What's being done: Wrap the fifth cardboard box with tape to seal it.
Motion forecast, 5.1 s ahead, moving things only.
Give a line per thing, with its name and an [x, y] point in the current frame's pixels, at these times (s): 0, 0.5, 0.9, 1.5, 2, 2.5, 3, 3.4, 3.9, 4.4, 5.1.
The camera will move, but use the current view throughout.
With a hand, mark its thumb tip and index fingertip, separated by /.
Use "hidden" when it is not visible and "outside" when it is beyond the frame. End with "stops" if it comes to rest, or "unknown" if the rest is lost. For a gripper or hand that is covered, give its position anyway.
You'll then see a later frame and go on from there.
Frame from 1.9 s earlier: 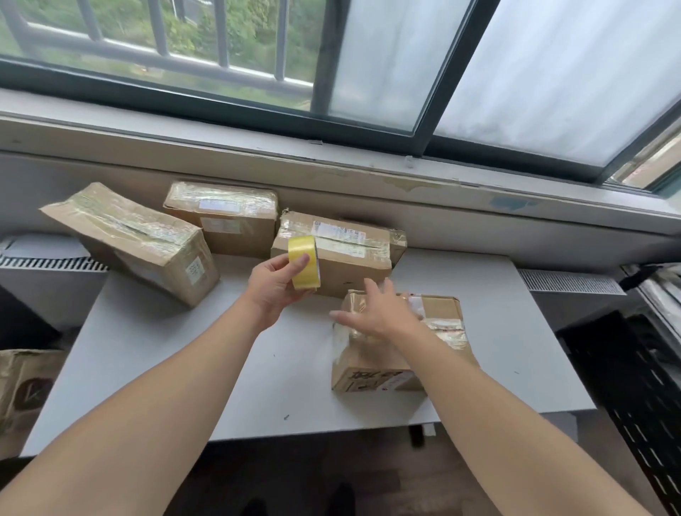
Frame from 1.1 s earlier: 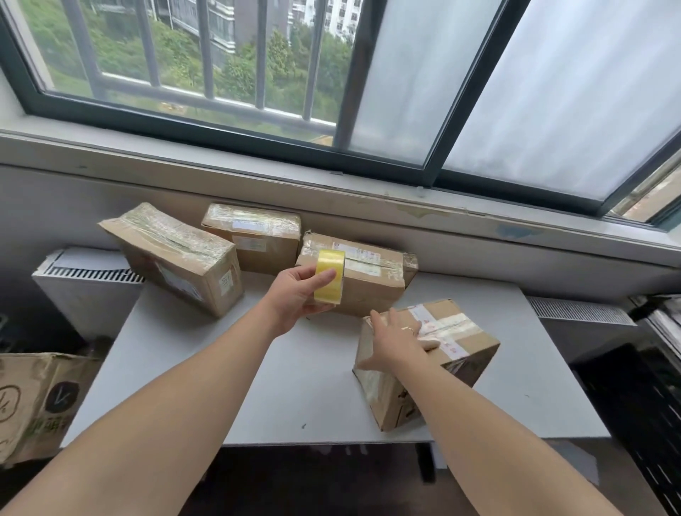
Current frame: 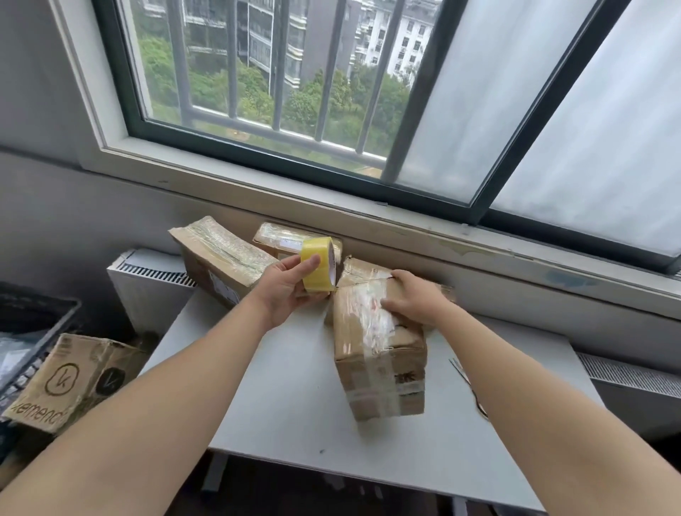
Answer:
yellow tape roll: [318, 264] [356, 260] [359, 257] [321, 258] [316, 250] [354, 260] [376, 250] [371, 256] [381, 283] [359, 272] [354, 281]
cardboard box with red-printed tape: [379, 346] [371, 375] [369, 378] [357, 369] [317, 359] stops
left hand: [320, 262]/[324, 260] [358, 256]/[359, 255] [360, 253]/[361, 252] [322, 253]/[324, 252] [319, 244]/[321, 243] [339, 266]/[360, 254] [349, 261]/[356, 248] [351, 264]/[352, 251] [323, 258]/[329, 252] [332, 264]/[330, 263] [322, 276]/[329, 276]
right hand: [378, 303]/[391, 271] [406, 302]/[410, 298] [395, 342]/[412, 347] [386, 334]/[401, 322] [347, 338]/[380, 358] [362, 262]/[341, 221] [368, 248]/[376, 226] [366, 251]/[375, 234] [359, 267]/[369, 259] [337, 259]/[339, 242] [345, 262]/[323, 260]

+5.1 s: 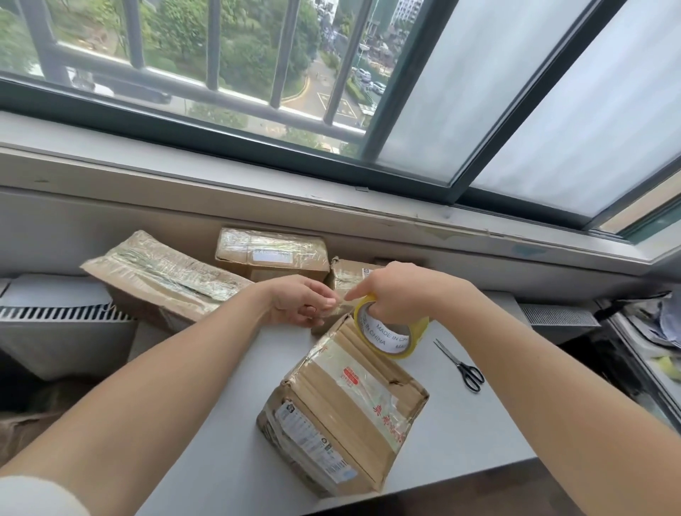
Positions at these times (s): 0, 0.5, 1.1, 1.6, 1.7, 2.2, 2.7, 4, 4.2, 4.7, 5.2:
yellow tape roll: [389, 323] [368, 312] [348, 290] [367, 279] [366, 276] [374, 282] [384, 280] [457, 277] [463, 303] [497, 317] [492, 350]
cardboard box with red-printed tape: [343, 406] [343, 406] [343, 406] [347, 408] [348, 410] [366, 432] [409, 430] [418, 408] stops
left hand: [332, 307]/[339, 305] [329, 323]/[328, 321] [333, 339]/[329, 342] [343, 322]/[355, 326] [355, 332]/[361, 326] [362, 363]/[346, 361] [396, 361]/[378, 358] [421, 366]/[393, 367] [408, 363]/[405, 344] [452, 328]/[459, 335] [438, 351]/[436, 356]
right hand: [375, 301]/[340, 295] [342, 303]/[327, 290] [326, 274]/[319, 270] [346, 262]/[338, 263] [347, 258]/[339, 259] [354, 265]/[343, 262] [362, 266]/[348, 262] [444, 268]/[430, 260] [448, 299]/[433, 289] [484, 310]/[476, 298] [481, 356]/[466, 340]

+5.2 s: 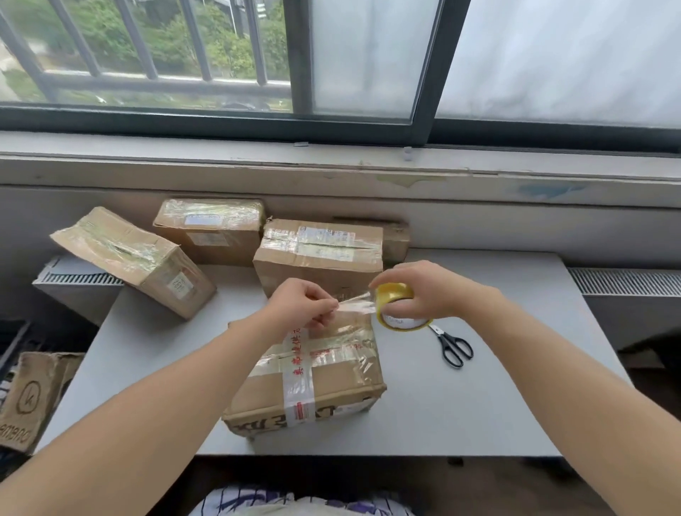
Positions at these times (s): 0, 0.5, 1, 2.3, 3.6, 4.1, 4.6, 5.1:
yellow tape roll: [402, 304] [402, 310] [399, 308] [394, 306] [273, 235] [210, 215] [255, 223] [259, 215]
cardboard box with red-printed tape: [306, 372] [306, 372] [306, 372] [306, 372] [281, 334] [241, 315] [189, 338] [206, 352]
left hand: [335, 304]/[334, 310] [340, 302]/[334, 315] [340, 298]/[325, 310] [370, 338]/[349, 288] [279, 282]/[289, 246] [241, 274]/[251, 256] [237, 281]/[255, 277] [243, 300]/[252, 291]
right hand: [382, 309]/[372, 292] [370, 293]/[387, 293] [367, 291]/[383, 290] [364, 291]/[379, 286] [255, 194]/[249, 199] [221, 218]/[205, 183] [265, 201]/[256, 196] [266, 205]/[258, 200]

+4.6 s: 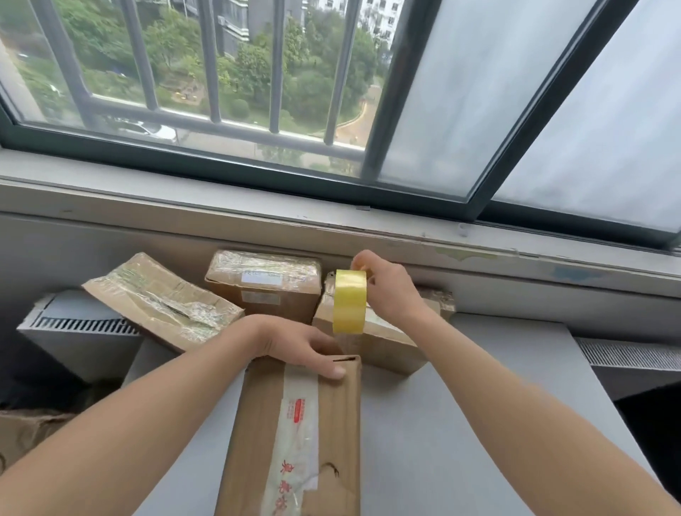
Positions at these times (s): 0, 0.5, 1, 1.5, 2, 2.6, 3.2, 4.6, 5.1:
yellow tape roll: [350, 301] [350, 291] [354, 302] [350, 291] [355, 291] [357, 300] [359, 310] [344, 403] [330, 441]
cardboard box with red-printed tape: [293, 438] [296, 448] [295, 452] [301, 451] [296, 466] [296, 472] [296, 466] stops
left hand: [348, 372]/[345, 359] [343, 390]/[328, 368] [343, 390]/[314, 393] [340, 384]/[328, 359] [337, 400]/[335, 374] [340, 401]/[350, 377] [337, 397]/[344, 378] [318, 380]/[314, 394] [331, 374]/[321, 394]
right hand: [363, 279]/[353, 273] [359, 281]/[351, 276] [347, 291]/[349, 279] [358, 281]/[353, 278] [348, 288]/[346, 278] [357, 287]/[357, 287] [349, 304]/[349, 292] [328, 375]/[320, 370] [325, 409]/[312, 379]

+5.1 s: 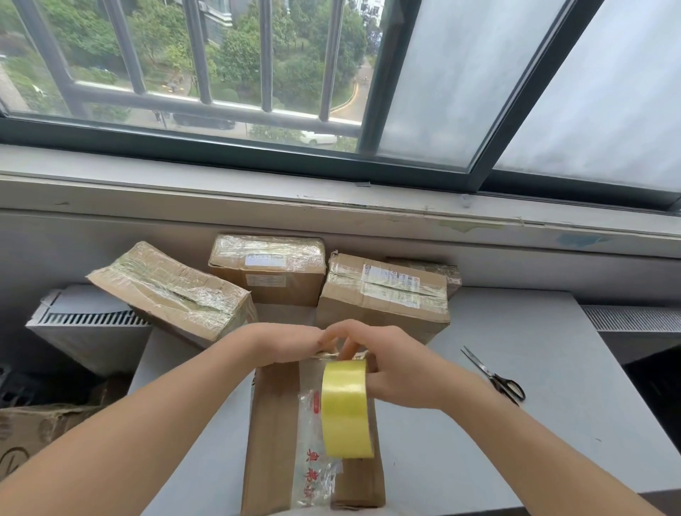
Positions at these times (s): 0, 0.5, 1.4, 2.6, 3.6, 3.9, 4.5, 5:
yellow tape roll: [347, 410] [362, 421] [352, 423] [350, 430] [354, 443] [349, 445] [348, 386] [380, 395]
cardboard box with red-printed tape: [314, 434] [317, 431] [304, 432] [303, 435] [289, 434] [288, 431] [303, 407] [302, 406]
left hand: [342, 348]/[334, 368] [357, 352]/[323, 372] [339, 342]/[305, 370] [345, 360]/[306, 372] [333, 349]/[297, 366] [331, 339]/[299, 363] [317, 307]/[297, 335] [309, 300]/[283, 331]
right hand: [340, 380]/[325, 352] [347, 397]/[349, 372] [357, 382]/[339, 373] [346, 393]/[331, 379] [336, 402]/[323, 392] [337, 420]/[315, 391] [347, 355]/[333, 352] [364, 344]/[357, 350]

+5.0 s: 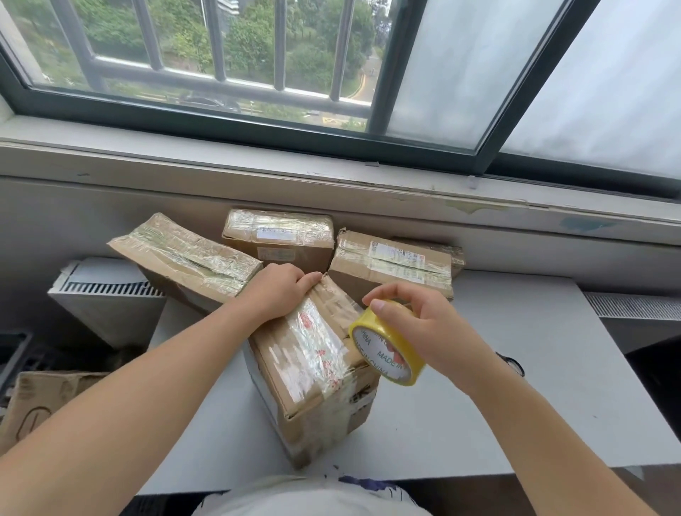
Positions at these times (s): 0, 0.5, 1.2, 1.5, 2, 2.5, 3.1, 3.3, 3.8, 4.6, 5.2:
yellow tape roll: [386, 345] [404, 321] [433, 366] [436, 368] [442, 367] [441, 390] [443, 389] [443, 386] [434, 395] stops
cardboard box with red-printed tape: [311, 367] [318, 374] [331, 377] [331, 379] [330, 379] [331, 384] [336, 385] [335, 384] [337, 382] [344, 391] [343, 394]
left hand: [319, 269]/[293, 298] [321, 318]/[315, 275] [336, 347]/[303, 279] [341, 348]/[301, 288] [339, 347]/[306, 293] [337, 348]/[317, 303] [336, 350]/[322, 308] [339, 350]/[323, 309] [346, 308]/[318, 322] [370, 321]/[351, 305] [371, 324]/[360, 312]
right hand: [372, 299]/[365, 304] [389, 292]/[383, 289] [398, 337]/[427, 348] [405, 338]/[429, 354] [409, 338]/[435, 353] [405, 356]/[432, 378] [415, 356]/[443, 378] [418, 353]/[446, 376] [413, 363]/[441, 386] [409, 364]/[434, 386] [408, 364]/[433, 386]

